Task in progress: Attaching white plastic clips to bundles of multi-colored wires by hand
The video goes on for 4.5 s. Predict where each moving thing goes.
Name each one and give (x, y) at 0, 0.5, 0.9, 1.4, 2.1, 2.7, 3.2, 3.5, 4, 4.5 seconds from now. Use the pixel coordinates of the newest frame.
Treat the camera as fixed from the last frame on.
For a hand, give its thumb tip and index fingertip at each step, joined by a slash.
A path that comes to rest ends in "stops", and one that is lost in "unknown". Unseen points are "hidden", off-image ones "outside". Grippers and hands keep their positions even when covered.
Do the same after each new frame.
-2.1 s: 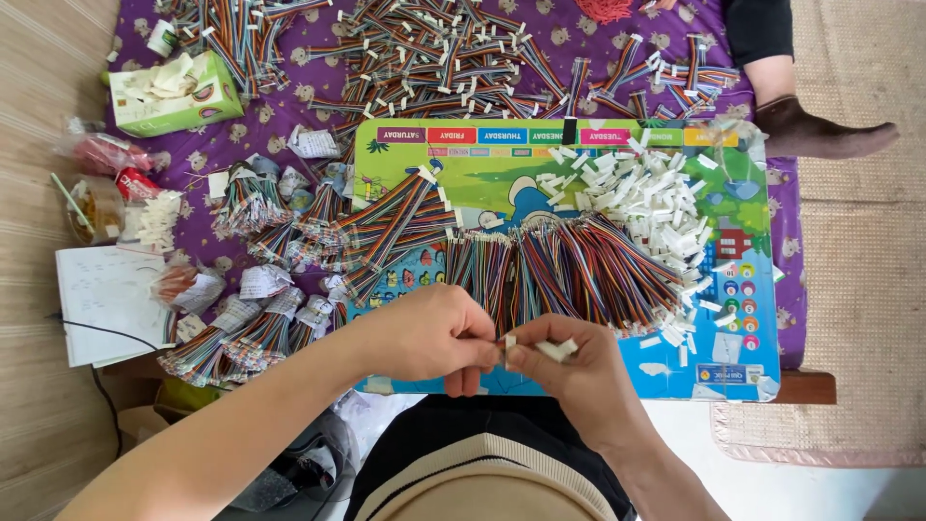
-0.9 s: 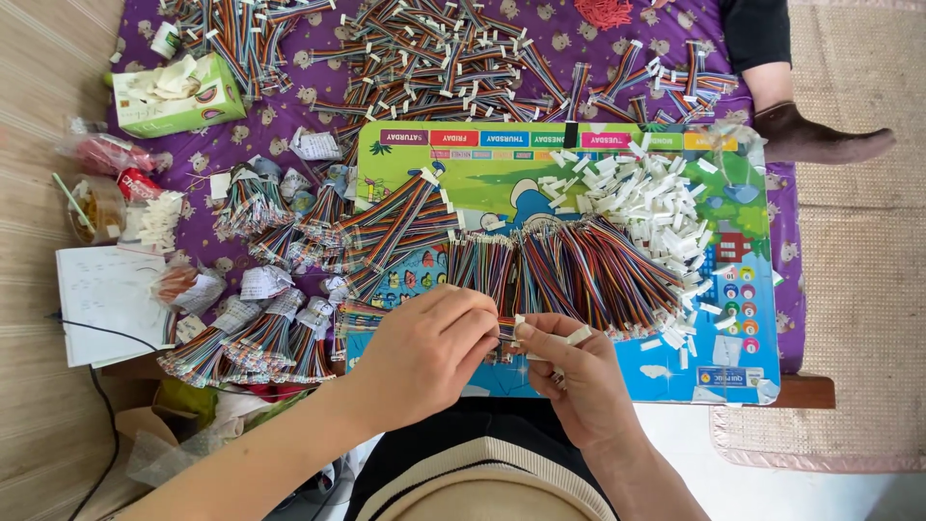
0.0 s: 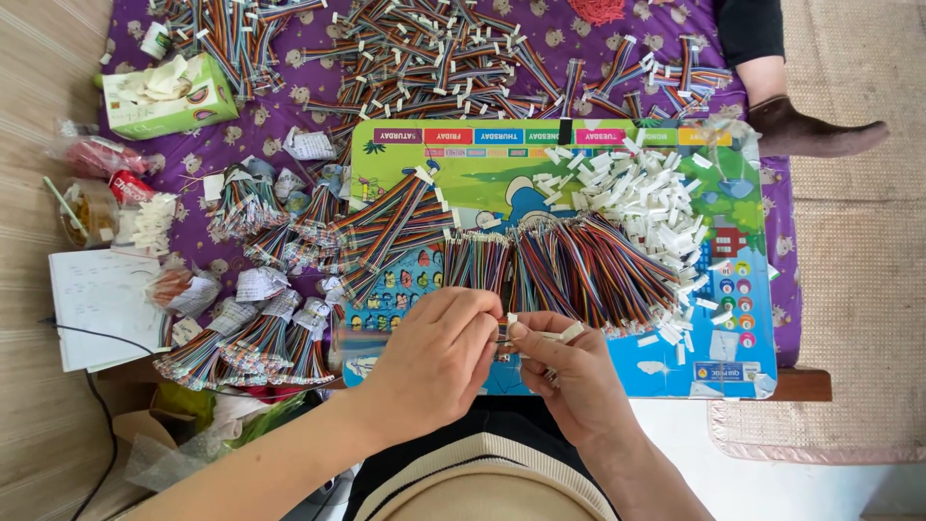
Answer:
multi-colored ribbon cable: (501, 333) (488, 338) (491, 349) (491, 348) (434, 219) (404, 230) stops
multi-colored ribbon cable: hidden hidden hidden hidden hidden (505, 288) (520, 280) (502, 291) (476, 327) (464, 385)
handful of white plastic clips: (564, 337) (561, 339) (562, 345) (558, 345) (579, 330) (506, 366) hidden hidden hidden (565, 344)
left hand: (494, 342)/(495, 330) (473, 336)/(461, 337) (477, 338)/(468, 343) (481, 334)/(472, 338) (438, 224)/(434, 218) (459, 349)/(456, 344) (498, 340)/(516, 326) (506, 339)/(520, 341) (468, 243)/(488, 251) (518, 326)/(526, 342)
right hand: (513, 332)/(512, 331) (514, 342)/(506, 328) (513, 351)/(503, 338) (511, 351)/(504, 342) (594, 277)/(545, 304) (476, 325)/(478, 344) (490, 346)/(508, 375) (487, 372)/(496, 391) (488, 400)/(502, 427) (533, 287)/(510, 302)

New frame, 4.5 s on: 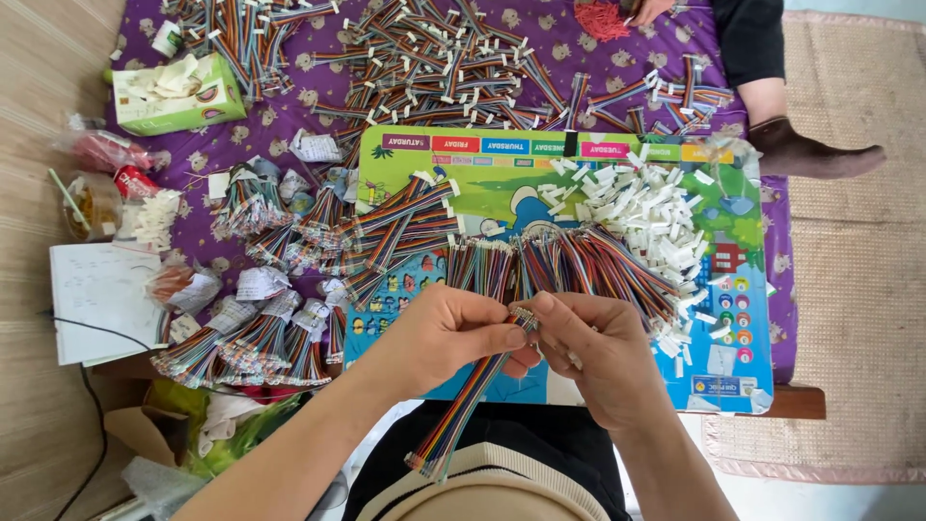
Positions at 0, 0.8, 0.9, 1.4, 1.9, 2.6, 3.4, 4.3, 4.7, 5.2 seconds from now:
multi-colored ribbon cable: (469, 394) (455, 376) (450, 378) (457, 383) (461, 376) (436, 359) (437, 364) (504, 344) (509, 355) (515, 343)
handful of white plastic clips: (570, 356) (557, 361) (559, 352) (553, 358) (551, 373) (567, 378) (572, 387) (552, 350) (553, 357) (559, 350)
left hand: (525, 336)/(532, 353) (515, 328)/(528, 335) (514, 326)/(528, 334) (518, 348)/(528, 357) (520, 353)/(528, 364) (509, 361)/(498, 377) (502, 369)/(485, 380) (507, 365)/(489, 371) (501, 363)/(491, 385) (505, 350)/(481, 370)
right hand: (540, 299)/(516, 313) (534, 298)/(531, 327) (550, 288)/(512, 292) (528, 317)/(529, 312) (529, 341)/(507, 329) (537, 354)/(522, 338) (527, 354)/(513, 341) (515, 351)/(515, 343) (516, 362)/(516, 356) (527, 348)/(524, 341)

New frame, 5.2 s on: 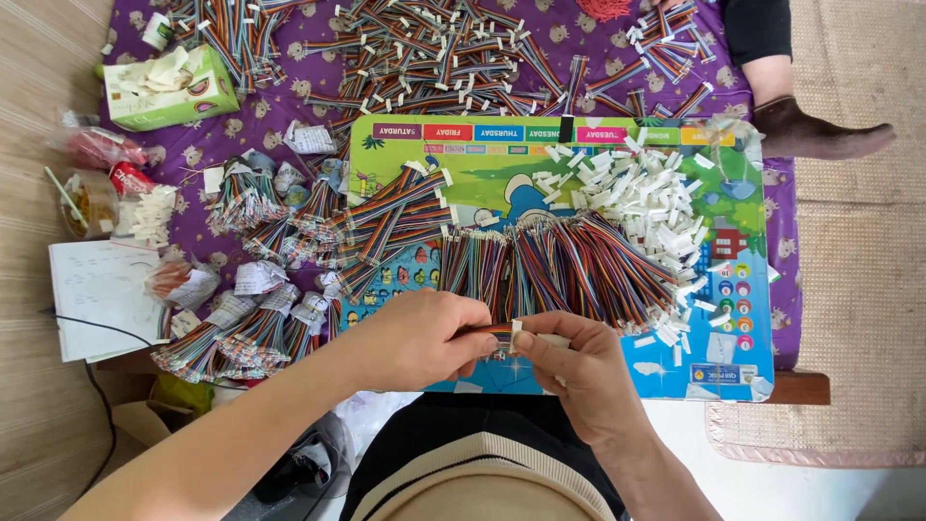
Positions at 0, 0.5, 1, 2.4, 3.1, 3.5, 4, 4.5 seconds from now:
multi-colored ribbon cable: (495, 339) (394, 237) (393, 207) stops
multi-colored ribbon cable: hidden (534, 278) (486, 302) (485, 303) (468, 397) (471, 399) (460, 404) (444, 372)
handful of white plastic clips: (551, 342) (557, 354) (520, 371) hidden hidden hidden (563, 371) (554, 344)
left hand: (495, 342)/(471, 363) (452, 233)/(447, 252) (444, 338)/(411, 330) (506, 329)/(514, 337) (529, 341)/(531, 359) (522, 344)/(528, 351) (516, 349)/(525, 355) (500, 320)/(510, 330)
right hand: (519, 340)/(517, 333) (540, 301)/(523, 307) (491, 327)/(472, 337) (473, 382)/(515, 406) (537, 304)/(560, 356) (533, 300)/(553, 353) (538, 303)/(553, 362) (562, 316)/(509, 283)

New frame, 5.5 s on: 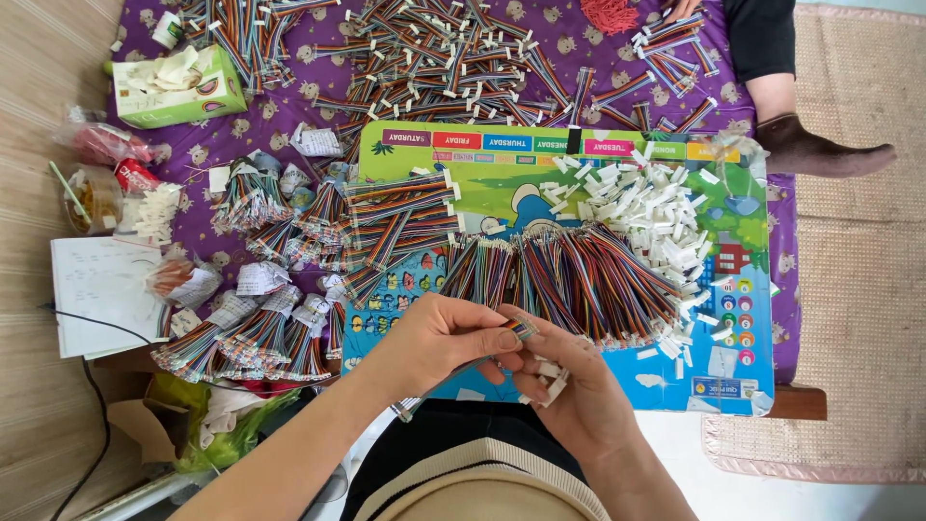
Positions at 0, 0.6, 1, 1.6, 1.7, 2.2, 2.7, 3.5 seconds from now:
multi-colored ribbon cable: (456, 369) (503, 352) (431, 371) (430, 368) (430, 367) (427, 368) (426, 373) (488, 370)
handful of white plastic clips: (550, 379) (564, 395) (575, 392) (579, 398) (580, 397) (575, 402) (566, 365) (545, 376)
left hand: (514, 340)/(526, 344) (514, 362)/(513, 377) (504, 375)/(493, 391) (503, 378)/(485, 387) (504, 376)/(486, 386) (502, 378)/(483, 386) (500, 378)/(481, 386) (486, 377)/(468, 400)
right hand: (530, 338)/(501, 312) (523, 368)/(514, 344) (535, 371)/(529, 356) (531, 374)/(522, 362) (529, 370)/(525, 360) (524, 371)/(522, 363) (521, 369)/(522, 363) (500, 376)/(502, 377)

